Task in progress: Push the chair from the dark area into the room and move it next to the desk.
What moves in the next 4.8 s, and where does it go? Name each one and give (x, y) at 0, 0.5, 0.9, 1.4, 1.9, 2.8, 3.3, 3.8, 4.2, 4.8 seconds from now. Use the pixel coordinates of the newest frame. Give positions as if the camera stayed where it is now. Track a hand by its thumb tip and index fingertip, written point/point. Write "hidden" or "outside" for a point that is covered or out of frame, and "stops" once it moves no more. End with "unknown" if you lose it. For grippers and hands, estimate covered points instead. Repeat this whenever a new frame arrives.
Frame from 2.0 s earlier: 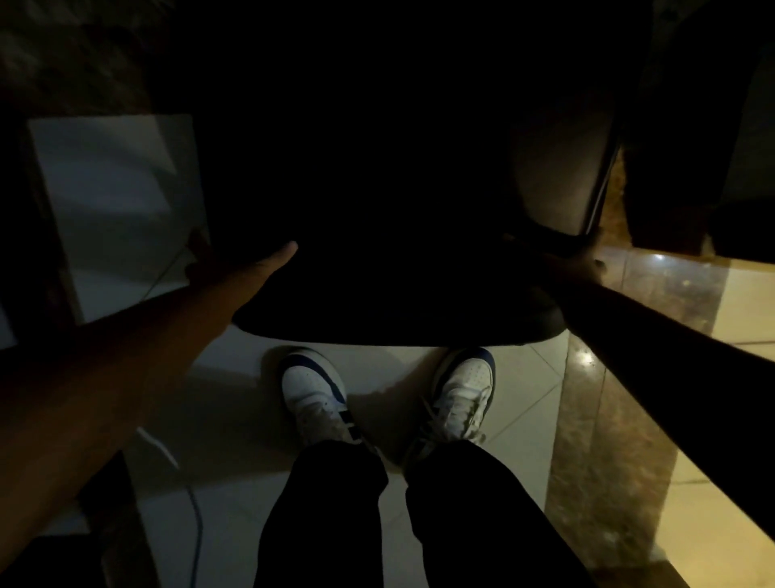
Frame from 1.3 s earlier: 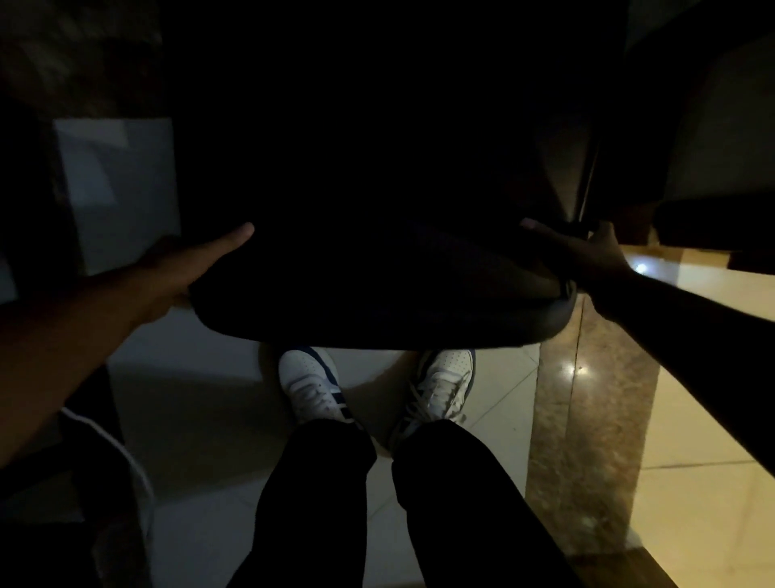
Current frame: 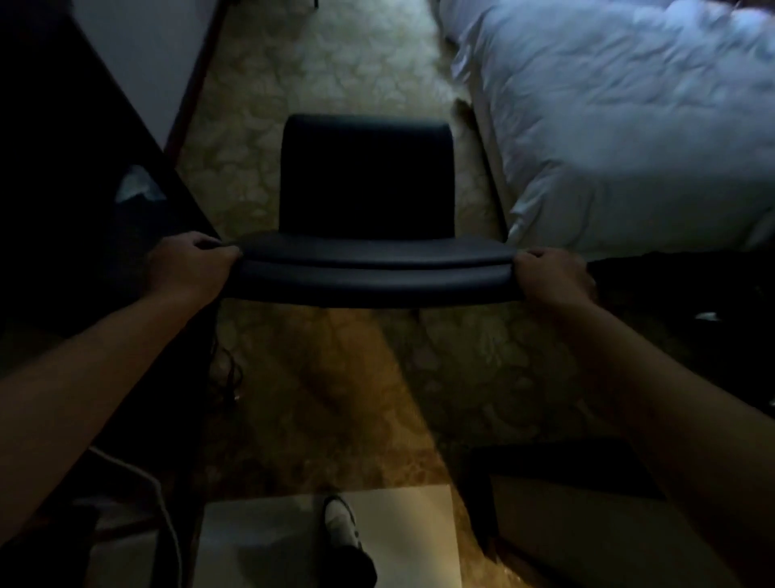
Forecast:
black leather office chair: (369, 224) (351, 121) (361, 55) outside outside outside outside outside outside outside
left hand: (241, 244)/(233, 247) (257, 47)/(261, 84) outside outside outside outside outside outside outside outside
right hand: (521, 251)/(530, 256) (457, 70)/(459, 82) outside/(413, 21) outside outside outside outside outside outside outside

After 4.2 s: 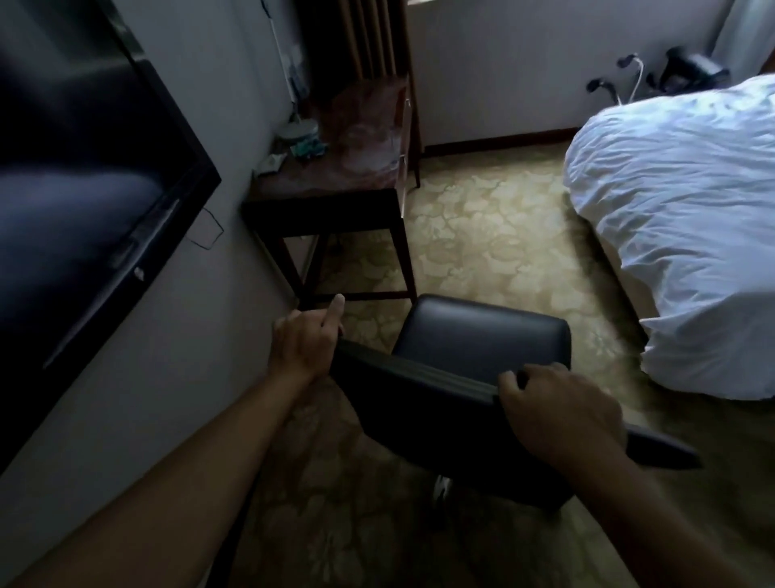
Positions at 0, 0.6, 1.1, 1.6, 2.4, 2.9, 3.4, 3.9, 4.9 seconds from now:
black leather office chair: (460, 402) (479, 241) (547, 182) (596, 137) (573, 84) (589, 56) (572, 49) (555, 39) (511, 37)
left hand: (341, 297)/(345, 338) (397, 206)/(397, 227) (467, 167)/(457, 191) (541, 132)/(544, 152) (582, 76)/(580, 94) (580, 65)/(584, 78) (564, 60)/(565, 74) (552, 55)/(553, 63) (511, 47)/(513, 51)
right hand: (507, 369)/(520, 398) (541, 210)/(550, 231) (595, 142)/(600, 158) (633, 87)/(639, 98) (581, 78)/(569, 94) (581, 55)/(587, 65) (564, 47)/(570, 51) (574, 40)/(569, 52) (531, 34)/(516, 44)

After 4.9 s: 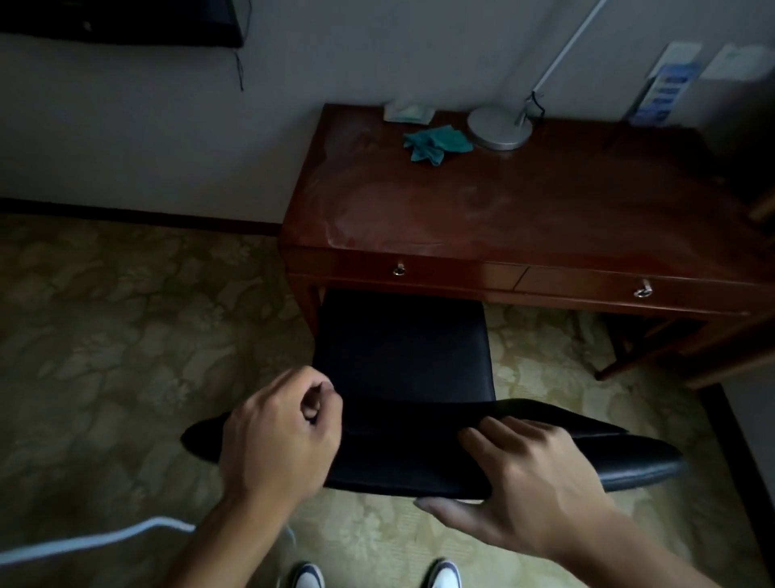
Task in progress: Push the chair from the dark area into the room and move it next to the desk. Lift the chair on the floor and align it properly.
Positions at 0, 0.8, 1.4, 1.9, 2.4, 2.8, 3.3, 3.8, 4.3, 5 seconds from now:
black leather office chair: (406, 410) (404, 264) (367, 207) (367, 235) (401, 266) (401, 266) hidden hidden hidden hidden
left hand: (325, 389)/(325, 401) (334, 225)/(334, 238) (336, 167)/(327, 189) (338, 171)/(331, 198) (574, 269)/(566, 279) outside unknown
right hand: (422, 496)/(472, 461) (404, 277)/(447, 283) (410, 190)/(433, 211) (412, 199)/(438, 227) (648, 301)/(628, 317) outside unknown

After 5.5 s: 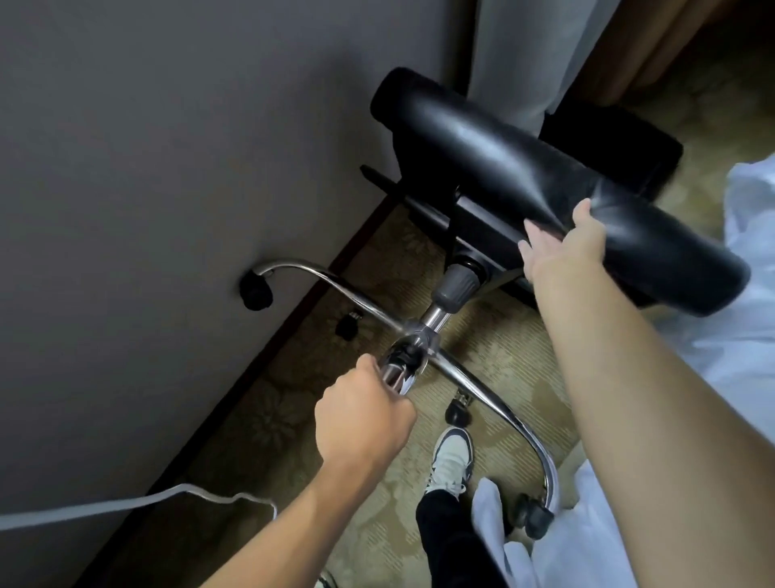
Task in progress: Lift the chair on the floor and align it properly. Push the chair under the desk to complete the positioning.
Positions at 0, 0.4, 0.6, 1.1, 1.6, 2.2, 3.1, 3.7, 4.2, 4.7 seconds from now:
black leather office chair with worn seat: (509, 212) (492, 245) (475, 261) (421, 339) (375, 404) (301, 515) (274, 576) outside hidden hidden
left hand: (378, 403)/(379, 390) (326, 485)/(320, 472) (305, 516)/(291, 511) (252, 585)/(235, 580) outside outside outside outside unknown
right hand: (575, 201)/(547, 236) (522, 255)/(496, 281) (492, 310)/(484, 320) (368, 481)/(394, 446) outside/(330, 538) outside outside outside unknown

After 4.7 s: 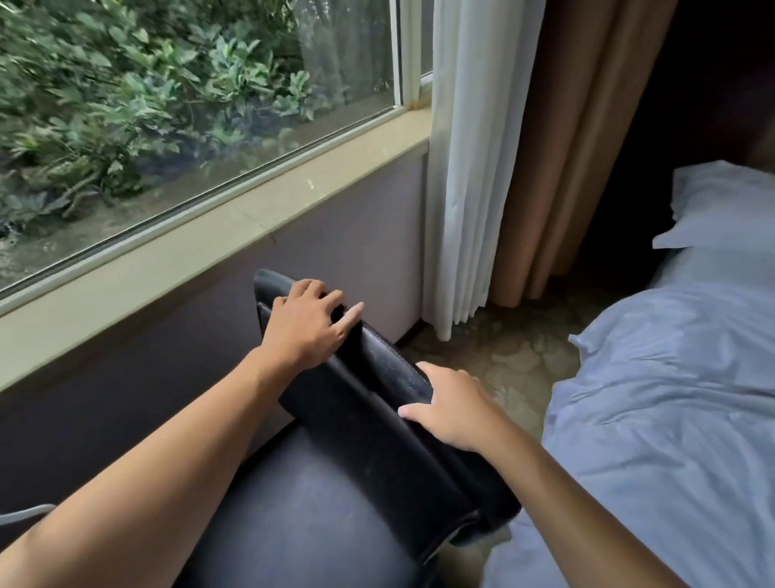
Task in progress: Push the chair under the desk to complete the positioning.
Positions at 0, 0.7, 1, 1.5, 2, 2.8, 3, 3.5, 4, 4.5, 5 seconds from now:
black leather office chair with worn seat: (357, 443) outside outside outside outside outside outside outside outside outside outside
left hand: (359, 306)/(343, 309) (260, 420)/(243, 427) (179, 570)/(186, 549) outside outside outside outside outside outside outside unknown
right hand: (397, 404)/(413, 362) (301, 574)/(325, 531) outside outside outside outside outside outside outside outside outside

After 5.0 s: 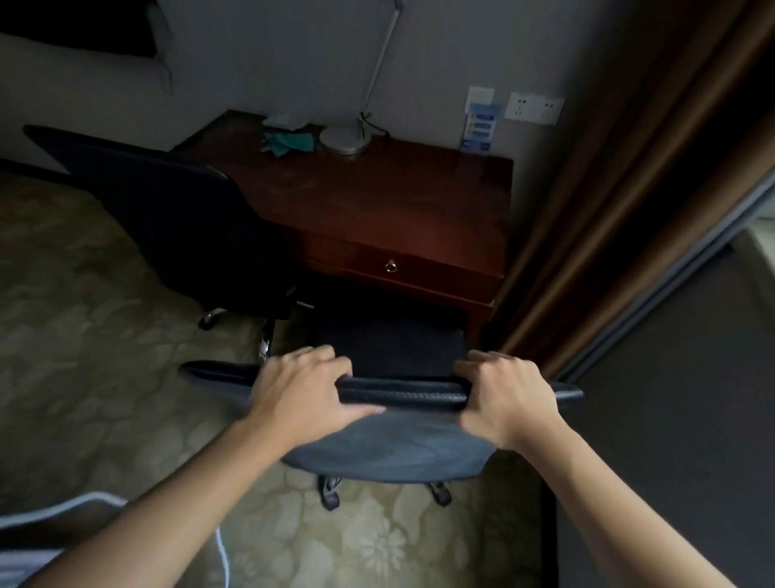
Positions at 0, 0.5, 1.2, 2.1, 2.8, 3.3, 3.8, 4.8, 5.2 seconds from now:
black leather office chair with worn seat: (394, 406) (336, 384) (335, 321) (385, 292) (376, 367) (352, 314) (343, 290) (332, 260) (327, 257)
left hand: (389, 405)/(345, 381) (338, 376)/(313, 349) (325, 304)/(300, 289) (396, 262)/(361, 257) (353, 365)/(341, 334) (295, 281)/(286, 262) (299, 255)/(291, 238) (288, 222)/(283, 210) (281, 216)/(279, 204)
right hand: (457, 407)/(448, 377) (408, 386)/(407, 360) (384, 324)/(390, 313) (447, 268)/(449, 259) (435, 355)/(436, 334) (427, 291)/(429, 283) (422, 270)/(432, 263) (397, 243)/(407, 242) (383, 239)/(392, 237)

